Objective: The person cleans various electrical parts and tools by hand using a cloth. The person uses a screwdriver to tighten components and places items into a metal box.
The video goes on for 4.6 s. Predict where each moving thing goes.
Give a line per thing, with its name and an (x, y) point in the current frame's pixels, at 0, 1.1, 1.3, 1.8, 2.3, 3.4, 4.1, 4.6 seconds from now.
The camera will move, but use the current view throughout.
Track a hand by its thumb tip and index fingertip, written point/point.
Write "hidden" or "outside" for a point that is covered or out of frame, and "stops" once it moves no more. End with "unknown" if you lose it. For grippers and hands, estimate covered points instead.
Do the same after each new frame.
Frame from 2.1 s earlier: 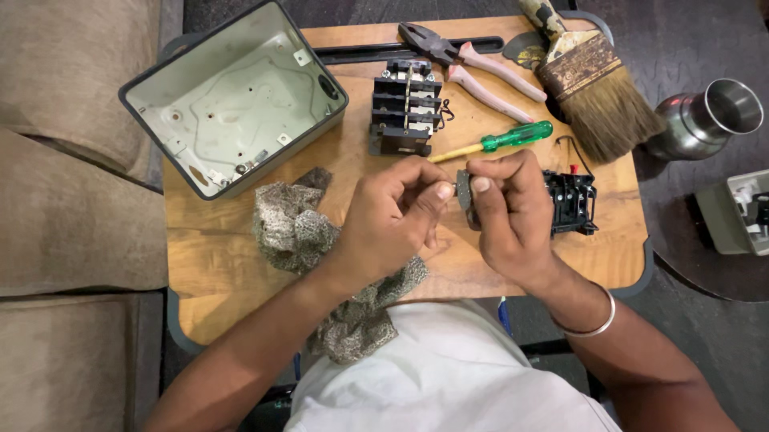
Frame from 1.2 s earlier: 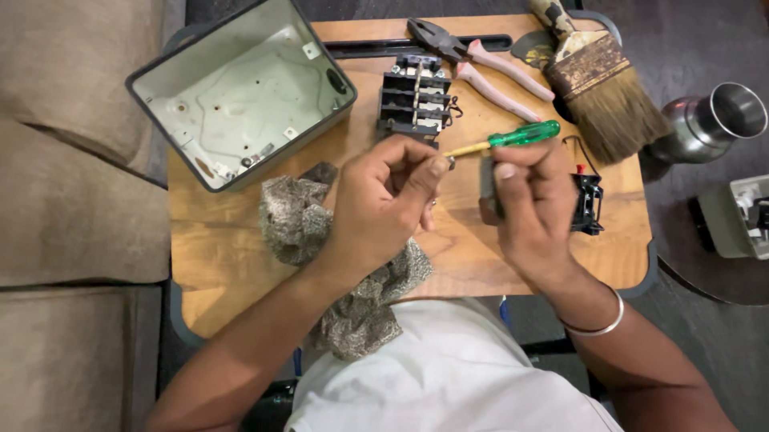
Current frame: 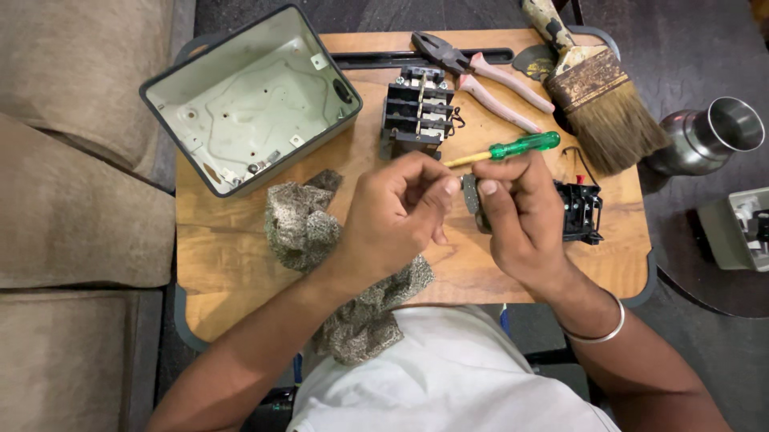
left hand: (458, 184)/(458, 188) (467, 198)/(467, 199) (464, 188)/(465, 192) (463, 186)/(466, 193) (457, 184)/(462, 194) (463, 186)/(467, 192) (460, 185)/(459, 195) (464, 190)/(463, 197)
right hand: (490, 183)/(485, 173) (496, 181)/(496, 173) (496, 180)/(494, 176) (499, 189)/(499, 180) (498, 183)/(496, 175) (494, 190)/(496, 182) (504, 179)/(500, 172) (501, 186)/(501, 179)

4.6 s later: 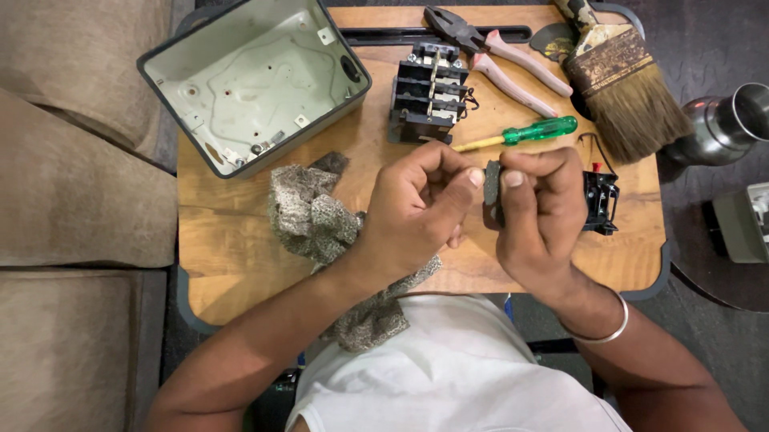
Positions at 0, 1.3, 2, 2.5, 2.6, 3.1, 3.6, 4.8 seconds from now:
dark gray sandpaper piece: (493, 191) (496, 192) (493, 194) (492, 195) (492, 197) (491, 207) (486, 196) (492, 183)
small metal contact piece: hidden hidden (510, 201) (496, 196) (493, 195) (479, 191) hidden (477, 169)
left hand: (477, 178)/(475, 185) (480, 190)/(477, 198) (495, 201)/(493, 210) (477, 190)/(475, 195) (482, 193)/(475, 201) (474, 193)/(473, 198) (476, 197)/(470, 202) (464, 167)/(467, 181)
right hand: (515, 174)/(516, 167) (517, 177)/(516, 169) (507, 172)/(506, 169) (511, 179)/(511, 169) (511, 182)/(511, 174) (509, 183)/(504, 175) (502, 181)/(501, 174) (510, 170)/(512, 159)

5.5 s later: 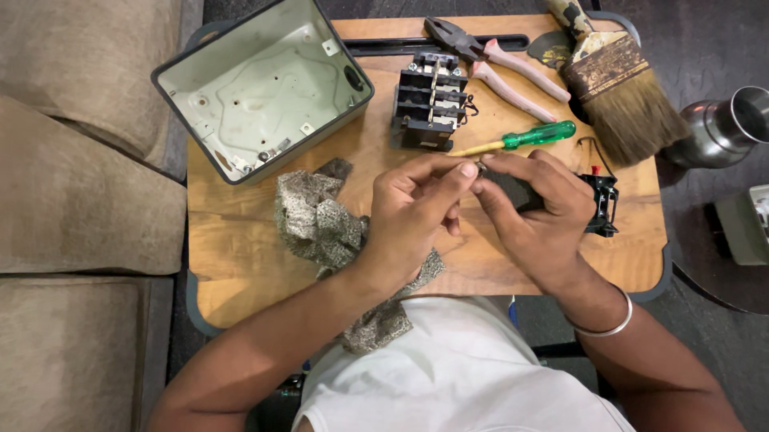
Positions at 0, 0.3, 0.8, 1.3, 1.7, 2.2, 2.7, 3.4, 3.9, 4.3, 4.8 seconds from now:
dark gray sandpaper piece: (509, 191) (515, 192) (490, 183) (484, 191) (487, 189) (481, 198) (489, 198) (484, 196) (483, 198) (487, 196) (490, 197)
small metal contact piece: (478, 167) (481, 170) (471, 166) (475, 178) (480, 181) (474, 179) (476, 181) (478, 185) (477, 182) (480, 183) (482, 192)
left hand: (467, 173)/(477, 169) (470, 178)/(478, 180) (462, 170)/(468, 173) (472, 179)/(472, 181) (475, 188)/(477, 189) (468, 185)/(469, 187) (471, 185)/(470, 190) (476, 194)/(473, 200) (473, 188)/(474, 192) (474, 187)/(477, 192) (477, 197)/(477, 202)
right hand: (475, 179)/(492, 156) (483, 181)/(490, 156) (510, 163)/(507, 158) (496, 169)/(495, 180) (499, 165)/(503, 175) (493, 175)/(498, 186) (503, 171)/(503, 182) (498, 171)/(502, 183) (495, 175)/(496, 186) (503, 174)/(500, 184) (504, 170)/(504, 182)

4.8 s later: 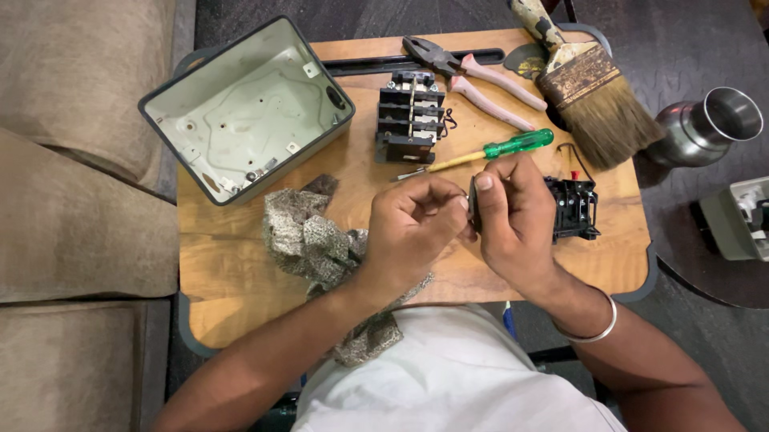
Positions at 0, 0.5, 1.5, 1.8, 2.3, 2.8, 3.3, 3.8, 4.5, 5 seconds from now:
small metal contact piece: (466, 199) (465, 194) (463, 194) (458, 189) (459, 185) (465, 195) stops
left hand: (461, 204)/(462, 209) (459, 201)/(458, 208) (457, 203)/(455, 206) (455, 197)/(455, 199) (454, 189)/(455, 194) (462, 200)/(460, 208) (462, 201)/(460, 209) (458, 194)/(459, 197) stops

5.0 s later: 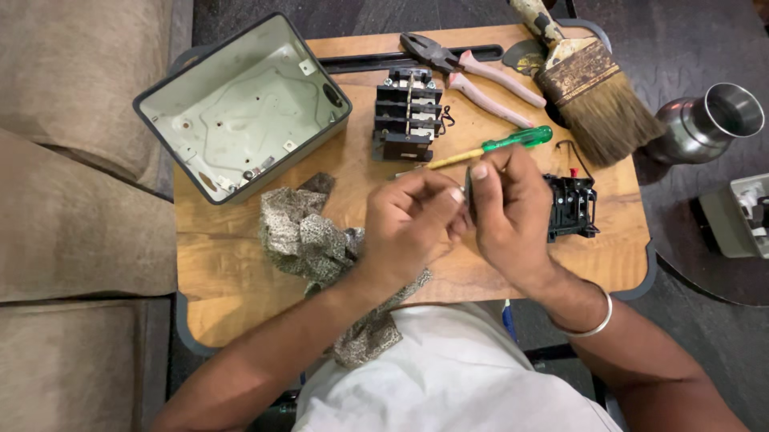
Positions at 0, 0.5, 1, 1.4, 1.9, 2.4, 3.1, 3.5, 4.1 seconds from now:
dark gray sandpaper piece: (470, 192) (468, 199) (463, 198) (467, 193) (494, 168) (494, 180) (494, 197) (494, 196) (476, 194)
small metal contact piece: (463, 191) (462, 192) (457, 183) (459, 190) (469, 192) (453, 168) (462, 179) (463, 182) (454, 174)
left hand: (455, 194)/(460, 200) (456, 195)/(461, 199) (450, 188)/(456, 192) (453, 197)/(458, 201) (457, 197)/(466, 200) (441, 175)/(454, 175) (450, 188)/(458, 184) (452, 188)/(461, 183) (449, 181)/(452, 173)
right hand: (484, 168)/(483, 180) (481, 173)/(483, 187) (475, 176)/(477, 187) (478, 170)/(479, 184) (507, 137)/(501, 158) (479, 175)/(474, 169) (458, 194)/(468, 165) (465, 193)/(466, 164) (478, 162)/(482, 158)

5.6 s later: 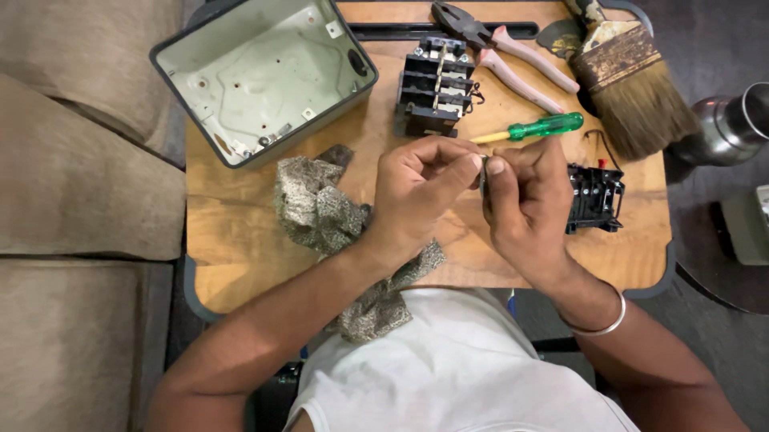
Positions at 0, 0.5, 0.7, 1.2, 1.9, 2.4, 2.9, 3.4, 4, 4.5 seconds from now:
dark gray sandpaper piece: (485, 186) (489, 187) (489, 187) (483, 190) (525, 181) (531, 178) (501, 182) (499, 189) (503, 187) (498, 193)
small metal contact piece: (483, 158) (487, 160) (485, 156) (484, 160) (490, 155) (498, 168) stops
left hand: (473, 162)/(479, 158) (476, 164)/(482, 161) (473, 162)/(480, 159) (472, 166)/(479, 165) (477, 165)/(487, 152) (482, 177)/(491, 166) (483, 173)/(493, 162) (481, 172)/(491, 161) (484, 179)/(493, 170) (483, 175)/(491, 168)
right hand: (500, 168)/(519, 121) (504, 166)/(530, 118) (502, 162)/(515, 144) (499, 169)/(509, 146) (486, 171)/(505, 144) (493, 179)/(500, 158) (508, 157)/(516, 151) (509, 164)/(515, 160) (513, 155)/(518, 155) (507, 160)/(512, 155)

